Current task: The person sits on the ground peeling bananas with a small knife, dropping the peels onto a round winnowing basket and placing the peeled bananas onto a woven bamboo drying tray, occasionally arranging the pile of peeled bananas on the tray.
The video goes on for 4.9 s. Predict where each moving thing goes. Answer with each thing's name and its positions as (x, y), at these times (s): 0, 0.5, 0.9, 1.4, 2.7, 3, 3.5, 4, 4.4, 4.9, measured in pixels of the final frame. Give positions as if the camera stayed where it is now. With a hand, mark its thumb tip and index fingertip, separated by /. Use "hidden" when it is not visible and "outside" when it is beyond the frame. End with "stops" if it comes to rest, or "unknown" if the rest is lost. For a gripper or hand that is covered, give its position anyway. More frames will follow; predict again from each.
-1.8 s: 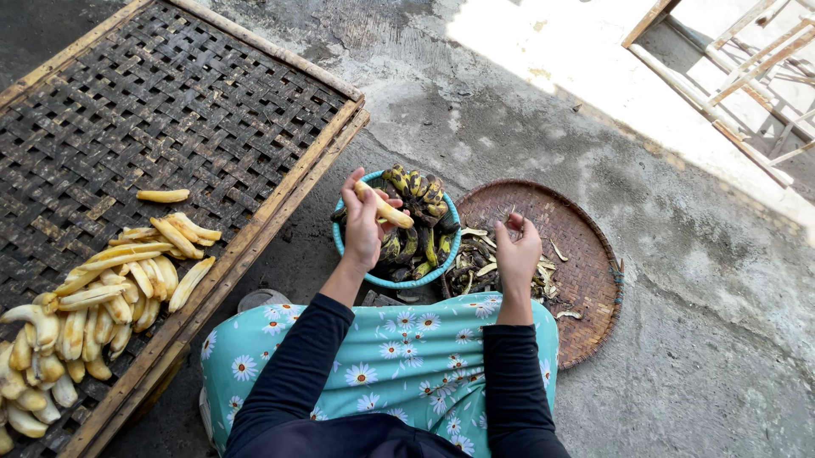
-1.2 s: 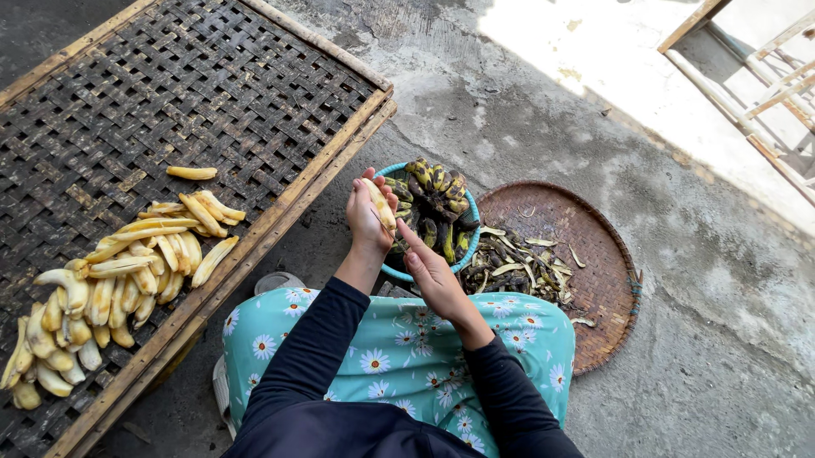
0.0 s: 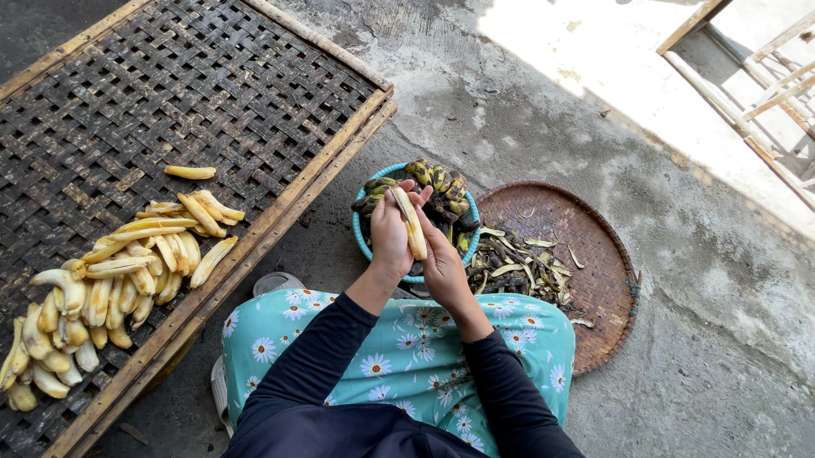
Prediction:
small knife: (410, 219) (453, 208) (497, 201) (488, 203) (490, 205) (509, 200) (543, 211) (510, 208) (492, 210) (438, 209)
peeled banana: (410, 223) (414, 201) (200, 203) (183, 214) stops
curved banana: hidden hidden hidden hidden hidden hidden hidden hidden (426, 235) (416, 193)
left hand: (387, 191)/(409, 183) (429, 205)/(427, 199) (231, 185)/(190, 178) (440, 269)/(578, 299) (649, 409)/outside (644, 356)/(757, 354) (423, 231)/(421, 219) (425, 236)/(416, 231) (434, 232)/(433, 227) (444, 194)/(430, 182)
right hand: (420, 238)/(416, 207) (444, 227)/(449, 191) (500, 224)/(516, 197) (492, 223)/(510, 198) (492, 223)/(510, 196) (507, 218)/(532, 190) (540, 231)/(564, 214) (509, 229)/(531, 211) (492, 229)/(513, 208) (444, 229)/(465, 194)

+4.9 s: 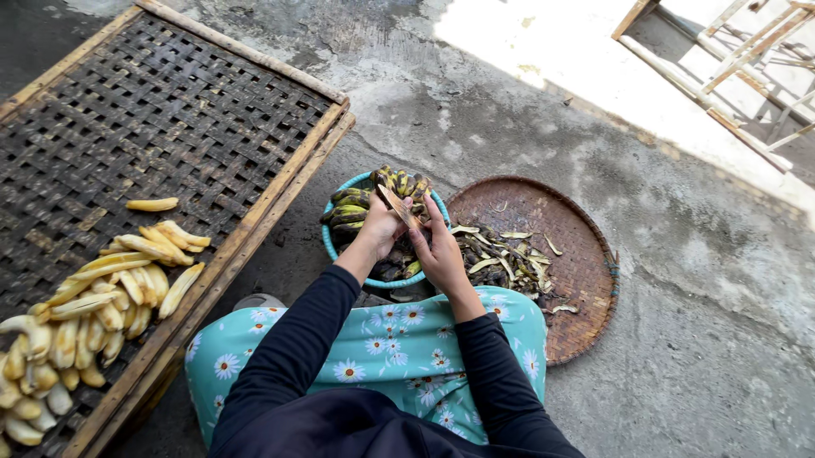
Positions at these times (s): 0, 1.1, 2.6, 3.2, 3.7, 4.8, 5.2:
small knife: (404, 212) (476, 191) (434, 211) (451, 214) (442, 216) (417, 224) (422, 229)
curved banana: (385, 200) (409, 252) (411, 236) (409, 240) (406, 238) (385, 228) (387, 228)
left hand: (412, 198)/(398, 188) (407, 251)/(426, 254) (420, 245)/(420, 234) (393, 222)/(402, 214) (411, 230)/(410, 219) (367, 205)/(378, 206) (365, 207)/(385, 204)
right hand: (412, 231)/(429, 195) (478, 205)/(476, 201) (424, 228)/(423, 226) (438, 223)/(432, 220) (428, 222)/(423, 220) (403, 242)/(401, 237) (406, 249)/(408, 234)

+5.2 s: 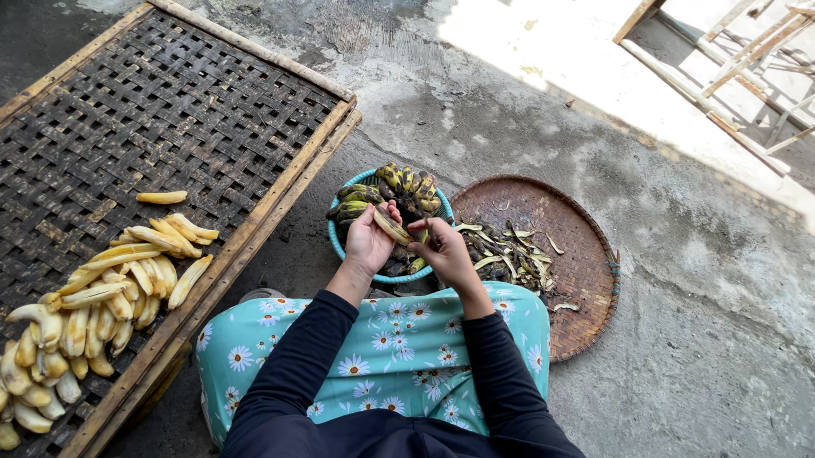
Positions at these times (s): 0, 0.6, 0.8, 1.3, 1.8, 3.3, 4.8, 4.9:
small knife: (427, 225) (442, 209) (444, 211) (518, 198) (435, 217) (375, 229) (480, 198) (483, 193)
curved banana: (391, 225) (413, 227) (412, 230) (418, 229) (400, 221) (366, 221) (181, 211) (183, 200)
long strip of banana peel: hidden (428, 230) (428, 231) (468, 210) hidden hidden hidden hidden
left hand: (370, 204)/(389, 201) (419, 231)/(420, 207) (433, 254)/(425, 209) (414, 235)/(422, 216) (390, 215)/(400, 213) (333, 193)/(356, 193) (215, 194)/(190, 185) (299, 188)/(291, 172)
right hand: (411, 245)/(413, 230) (434, 221)/(436, 218) (432, 223)/(435, 221) (495, 206)/(495, 208) (413, 236)/(423, 214) (393, 253)/(385, 222) (480, 217)/(497, 193) (482, 213)/(496, 195)

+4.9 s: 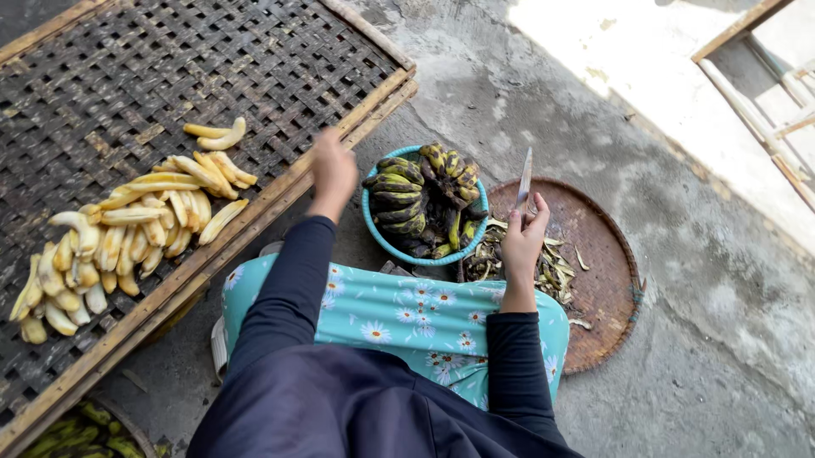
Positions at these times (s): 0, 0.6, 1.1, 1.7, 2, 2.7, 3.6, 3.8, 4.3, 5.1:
small knife: (523, 192) (558, 253) (537, 244) (529, 216) (475, 201) (455, 191) (474, 198) (480, 212) (521, 241) (432, 211)
short thick banana: hidden hidden (463, 203) (463, 175) (442, 211) (436, 200) (436, 197) (438, 181) (402, 162) (413, 196)
left hand: (340, 149)/(335, 132) (461, 200)/(477, 183) (472, 206)/(470, 194) (472, 190)/(467, 176) (437, 231)/(441, 199) (436, 206)/(445, 189) (438, 206)/(454, 195) (453, 197)/(453, 178) (399, 155)/(407, 155) (424, 182)/(425, 183)
right hand: (519, 212)/(536, 196) (573, 235)/(563, 232) (545, 227)/(541, 227) (516, 208)/(521, 199) (448, 213)/(460, 207) (456, 210)/(467, 188) (484, 200)/(462, 206) (496, 201)/(470, 205) (557, 227)/(549, 219) (432, 228)/(443, 191)

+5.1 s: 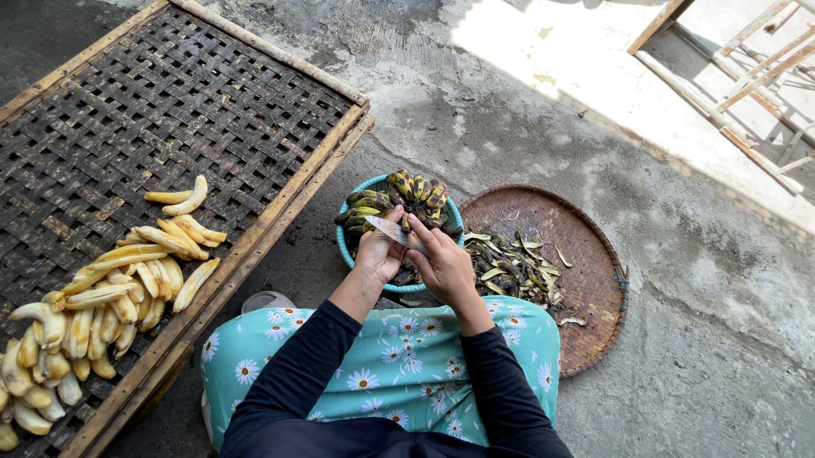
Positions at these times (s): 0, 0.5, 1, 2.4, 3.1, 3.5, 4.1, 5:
small knife: (406, 238) (499, 227) (437, 230) (461, 228) (459, 227) (471, 232) (523, 245) (377, 259)
short thick banana: (387, 225) (438, 261) (409, 222) (418, 231) (428, 236) (432, 236) (372, 202) (367, 221)
wide piece of banana peel: hidden hidden hidden (430, 224) (443, 233) (442, 243) (497, 229) (512, 237)
left hand: (395, 210)/(397, 210) (432, 280)/(455, 239) (412, 222)/(424, 211) (431, 233)/(426, 221) (434, 239)/(433, 221) (431, 235)/(443, 242) (383, 205)/(380, 190) (338, 189)/(355, 185)
right hand: (410, 254)/(414, 217) (507, 213)/(502, 201) (425, 238)/(421, 235) (447, 232)/(442, 239) (440, 234)/(438, 231) (452, 230)/(455, 229) (516, 227)/(520, 224) (392, 273)/(384, 237)

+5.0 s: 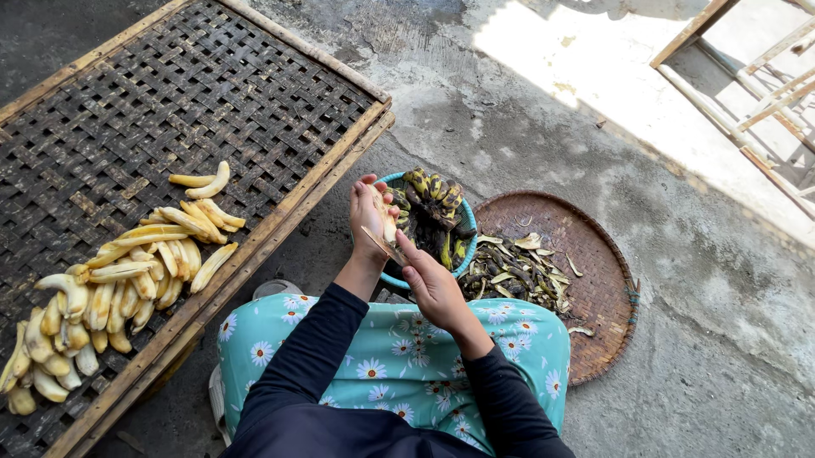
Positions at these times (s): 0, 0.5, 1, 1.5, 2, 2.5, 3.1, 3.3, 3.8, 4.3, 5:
small knife: (391, 253) (394, 249) (402, 235) (413, 227) (480, 214) (517, 208) (527, 215) (527, 215) (508, 212) stops
short thick banana: (383, 216) (385, 218) (398, 227) (408, 235) (319, 213) (229, 178) stops
bunch of blackened yellow bananas: (433, 195) (433, 195) (433, 195) (433, 195) (433, 195) (433, 195) (432, 193) (431, 192) (433, 222) (437, 220) (439, 231)
left hand: (356, 183)/(372, 180) (360, 185)/(376, 186) (380, 198)/(395, 203) (385, 204)/(410, 201) (311, 194)/(304, 193) (419, 210)/(420, 201) (437, 195)/(422, 206) (436, 192)/(430, 199) (424, 234)/(415, 227) (430, 222)/(424, 229) (441, 215)/(407, 208)
right hand: (405, 269)/(400, 232) (407, 265)/(402, 229) (413, 253)/(412, 220) (418, 243)/(419, 212) (479, 228)/(499, 202) (514, 227)/(538, 206) (522, 233)/(535, 219) (521, 235)/(531, 222) (504, 232)/(515, 220) stops

